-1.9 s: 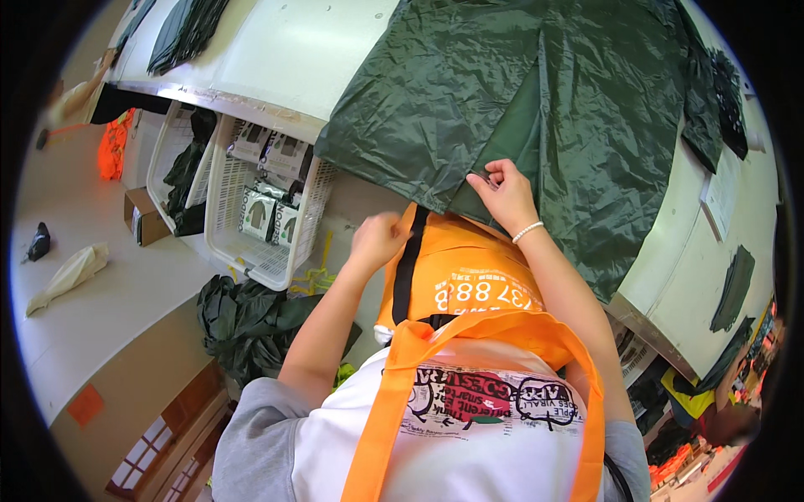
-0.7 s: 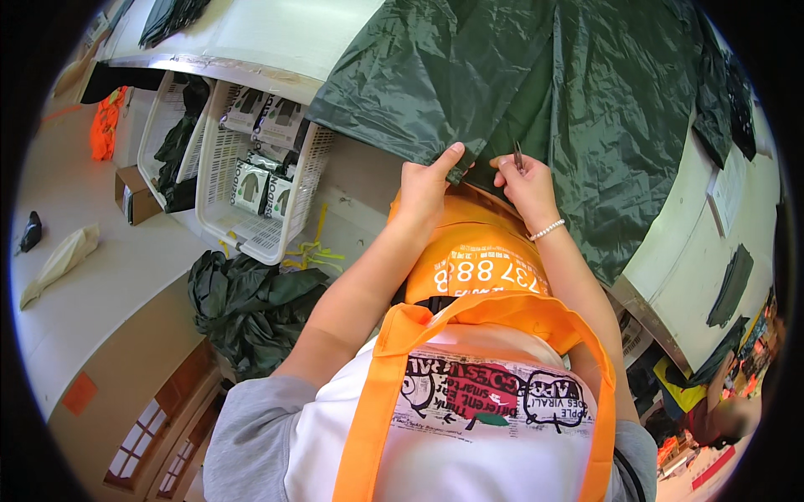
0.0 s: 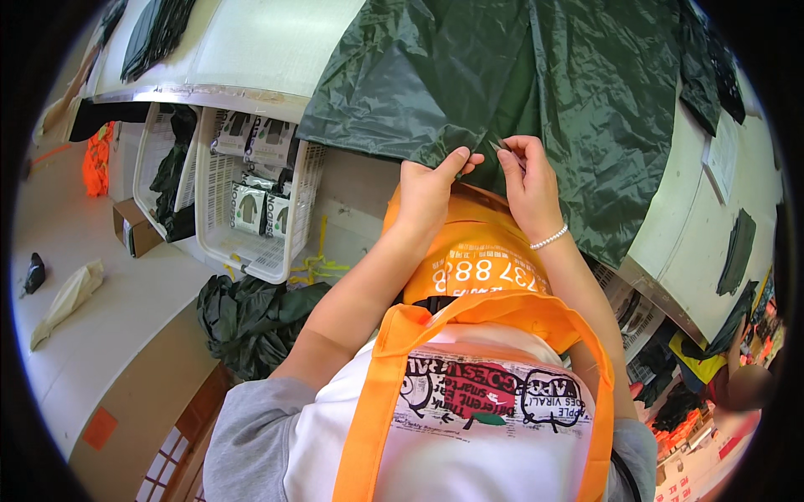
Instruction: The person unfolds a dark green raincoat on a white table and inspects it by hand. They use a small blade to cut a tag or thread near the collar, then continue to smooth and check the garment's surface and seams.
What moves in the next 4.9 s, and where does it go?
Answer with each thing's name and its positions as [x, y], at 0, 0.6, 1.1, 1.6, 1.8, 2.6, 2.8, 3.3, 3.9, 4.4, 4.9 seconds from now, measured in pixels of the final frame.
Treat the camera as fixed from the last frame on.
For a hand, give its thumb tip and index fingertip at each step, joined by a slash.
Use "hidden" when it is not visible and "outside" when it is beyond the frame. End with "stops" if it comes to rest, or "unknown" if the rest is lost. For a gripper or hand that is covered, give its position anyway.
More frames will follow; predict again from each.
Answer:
dark green raincoat: [521, 69] [519, 68] [518, 68] [520, 73] [519, 74] [528, 73] [531, 70] [540, 56] [539, 55] [532, 74] [555, 80]
small metal thread snips: [510, 153] [496, 144] [502, 134] [537, 159] [513, 178] [526, 127] [523, 107] [503, 105] [554, 116] [607, 215] [659, 236]
left hand: [465, 151]/[466, 143] [468, 154]/[472, 145] [454, 160]/[455, 165] [465, 165]/[463, 165] [466, 164]/[464, 161] [466, 178]/[455, 171] [464, 140]/[460, 117] [468, 100]/[470, 100] [463, 97]/[467, 95] [511, 195]/[508, 180] [616, 188]/[605, 197]
right hand: [501, 154]/[509, 148] [491, 146]/[503, 142] [481, 142]/[481, 156] [510, 158]/[510, 159] [505, 181]/[513, 166] [492, 135]/[500, 116] [493, 112]/[500, 97] [487, 116]/[504, 97] [516, 120]/[542, 102] [595, 209]/[597, 201] [646, 223]/[652, 214]

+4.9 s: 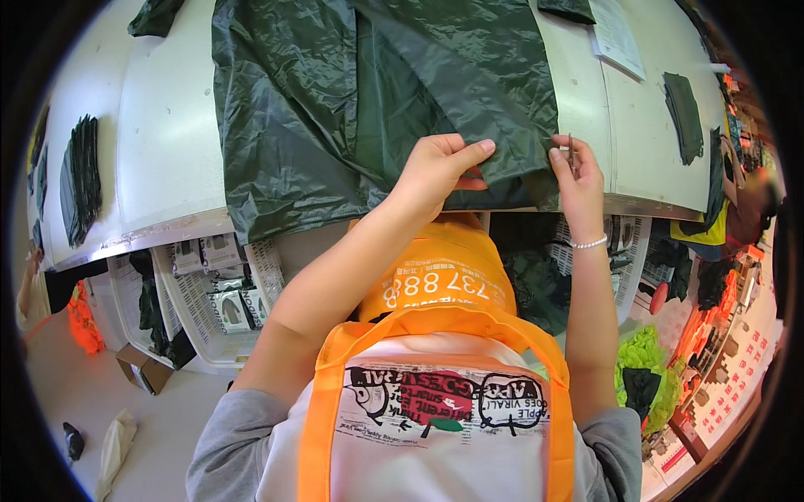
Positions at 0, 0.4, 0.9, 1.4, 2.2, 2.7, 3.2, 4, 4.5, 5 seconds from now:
dark green raincoat: [383, 82] [377, 81] [370, 81] [372, 68] [368, 57] [376, 38] [379, 20] stops
small metal thread snips: [572, 154] [518, 185] [534, 141] [552, 119] [575, 110] [556, 74] [543, 71] [538, 55] [555, 51] [592, 60]
left hand: [490, 142]/[486, 157] [470, 140]/[463, 161] [467, 134]/[462, 124] [483, 83]/[470, 97] [504, 60]/[484, 56] [503, 41]/[489, 55] [478, 19]/[484, 40] [475, 24]/[482, 38] [469, 23]/[475, 32] [468, 18]/[481, 27]
right hand: [550, 151]/[554, 138] [493, 184]/[500, 160] [499, 139]/[496, 140] [512, 110]/[518, 99] [542, 98]/[536, 106] [536, 66]/[541, 70] [530, 67]/[541, 65] [523, 60]/[534, 49] [528, 54]/[539, 44] [554, 40]/[564, 45]

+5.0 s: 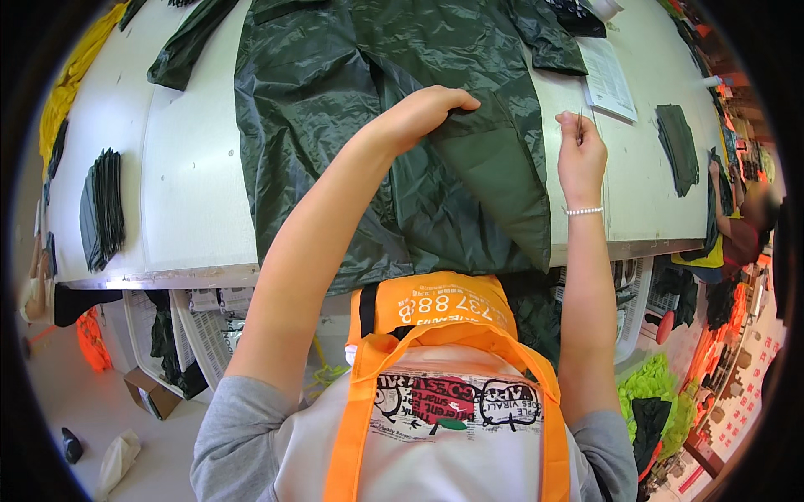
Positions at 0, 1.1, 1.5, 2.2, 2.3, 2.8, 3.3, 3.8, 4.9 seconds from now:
dark green raincoat: [387, 107] [390, 122] [405, 139] [412, 174] [419, 179] [431, 195] [432, 197] [435, 197] [437, 205]
small metal thread snips: [579, 131] [559, 179] [587, 232] [558, 233] [561, 240] [576, 246] [554, 263] [544, 268] [496, 271]
left hand: [469, 102]/[480, 108] [436, 110]/[447, 118] [420, 113]/[433, 120] [515, 249]/[517, 239] [513, 269]/[515, 257] [502, 257]/[501, 255] [530, 263]/[526, 262] [533, 261]/[527, 261] [462, 255]/[463, 256]
right hand: [545, 116]/[555, 117] [544, 171]/[537, 184] [567, 220]/[571, 219] [549, 225]/[538, 217] [556, 226]/[542, 218] [562, 243]/[556, 236] [545, 270]/[552, 256] [541, 274]/[548, 265] [499, 279]/[500, 266]

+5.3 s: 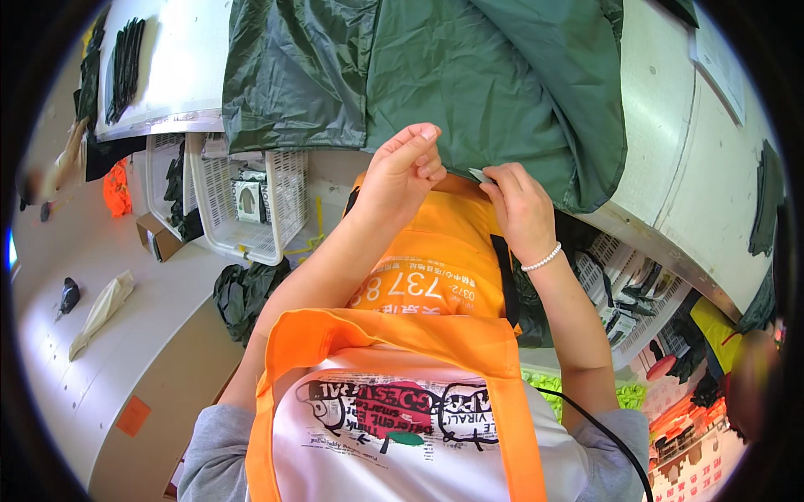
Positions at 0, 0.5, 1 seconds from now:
left hand: [426, 132]/[432, 135] [401, 190]/[388, 200] [423, 167]/[426, 173]
right hand: [486, 188]/[492, 175] [484, 183]/[495, 169] [470, 170]/[480, 156]

